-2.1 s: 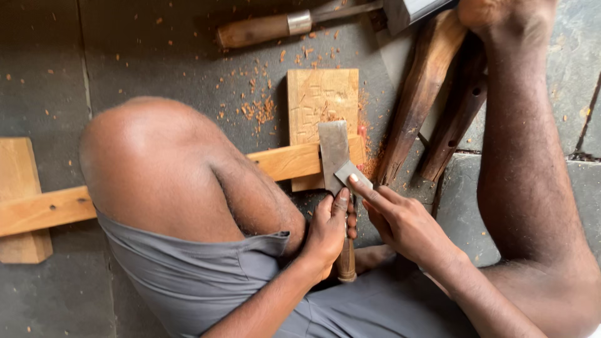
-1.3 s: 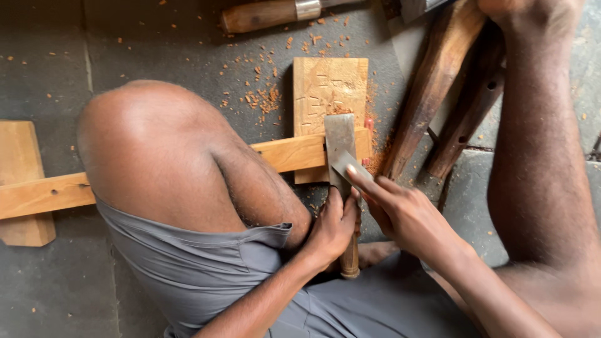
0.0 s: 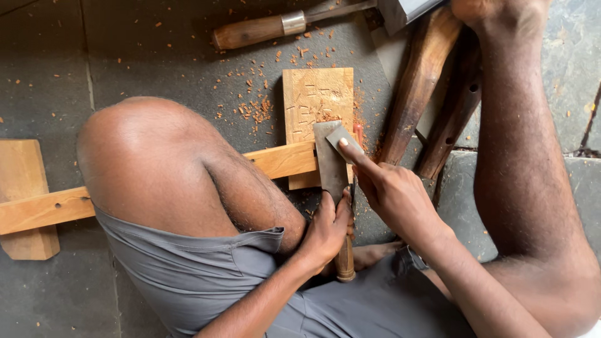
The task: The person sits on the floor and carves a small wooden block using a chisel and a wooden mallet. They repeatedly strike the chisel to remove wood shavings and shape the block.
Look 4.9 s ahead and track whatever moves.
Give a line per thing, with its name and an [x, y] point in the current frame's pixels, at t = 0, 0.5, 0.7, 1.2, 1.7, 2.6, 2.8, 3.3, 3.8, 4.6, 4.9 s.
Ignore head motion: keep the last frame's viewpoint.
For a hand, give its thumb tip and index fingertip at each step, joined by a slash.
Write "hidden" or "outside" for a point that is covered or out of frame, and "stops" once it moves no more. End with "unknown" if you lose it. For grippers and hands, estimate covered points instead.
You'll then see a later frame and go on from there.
wide-bladed chisel with wooden handle: [337, 193] [336, 194] [337, 194] [336, 195] [336, 196] [335, 194] [337, 193] [335, 196] outside [177, 37] [195, 37]
narrow chisel with dark wooden handle: [351, 150] [361, 168] [352, 137] [357, 166] [337, 141] [337, 137] [353, 163] [341, 144] [442, 174] [445, 160] [443, 157]
left hand: [349, 199]/[344, 206] [348, 198]/[344, 206] [348, 200]/[342, 206] [348, 197]/[344, 207] [347, 201]/[345, 204] [344, 201]/[345, 198] [347, 195]/[343, 205] [348, 199]/[345, 204] [164, 85]/[161, 58] [182, 52]/[173, 29] [202, 51]/[194, 27]
right hand: [360, 178]/[349, 140] [366, 194]/[353, 154] [357, 166]/[348, 129] [359, 191]/[348, 154] [348, 168]/[335, 131] [347, 163]/[330, 125] [357, 192]/[348, 151] [349, 168]/[335, 131] [438, 146]/[450, 109] [448, 143]/[456, 112] [447, 137]/[454, 109]

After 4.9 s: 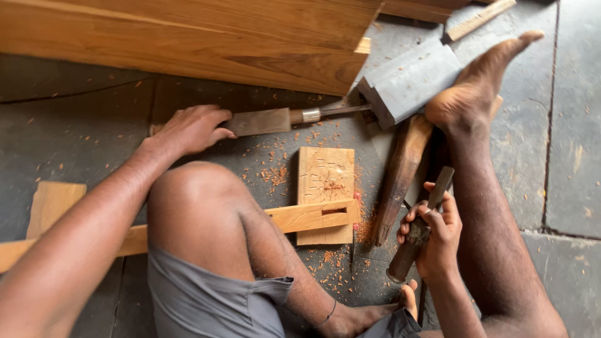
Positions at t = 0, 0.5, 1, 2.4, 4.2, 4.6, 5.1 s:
wide-bladed chisel with wooden handle: [230, 125] [445, 69] [427, 58] hidden hidden hidden hidden
narrow chisel with dark wooden handle: [423, 223] [471, 239] [482, 245] [348, 183] hidden [355, 193] [344, 185]
club-shaped wooden mallet: [402, 177] [402, 177] [402, 177] [402, 177] [444, 241] [441, 238] [437, 240]
left hand: [234, 135]/[229, 118] [453, 80]/[433, 79] [417, 48]/[441, 45] [397, 204]/[370, 201] unknown
right hand: [424, 208]/[428, 186] [477, 225]/[485, 201] [486, 232]/[489, 207] [391, 201]/[420, 185] [431, 242]/[444, 223] stops

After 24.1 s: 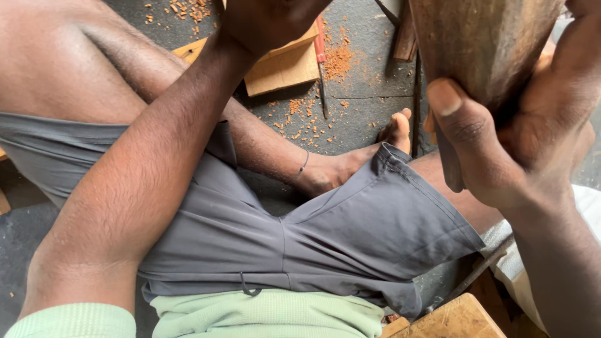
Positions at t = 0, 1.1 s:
club-shaped wooden mallet: [479, 56] [451, 58]
right hand: [446, 92]/outside [385, 103]/outside

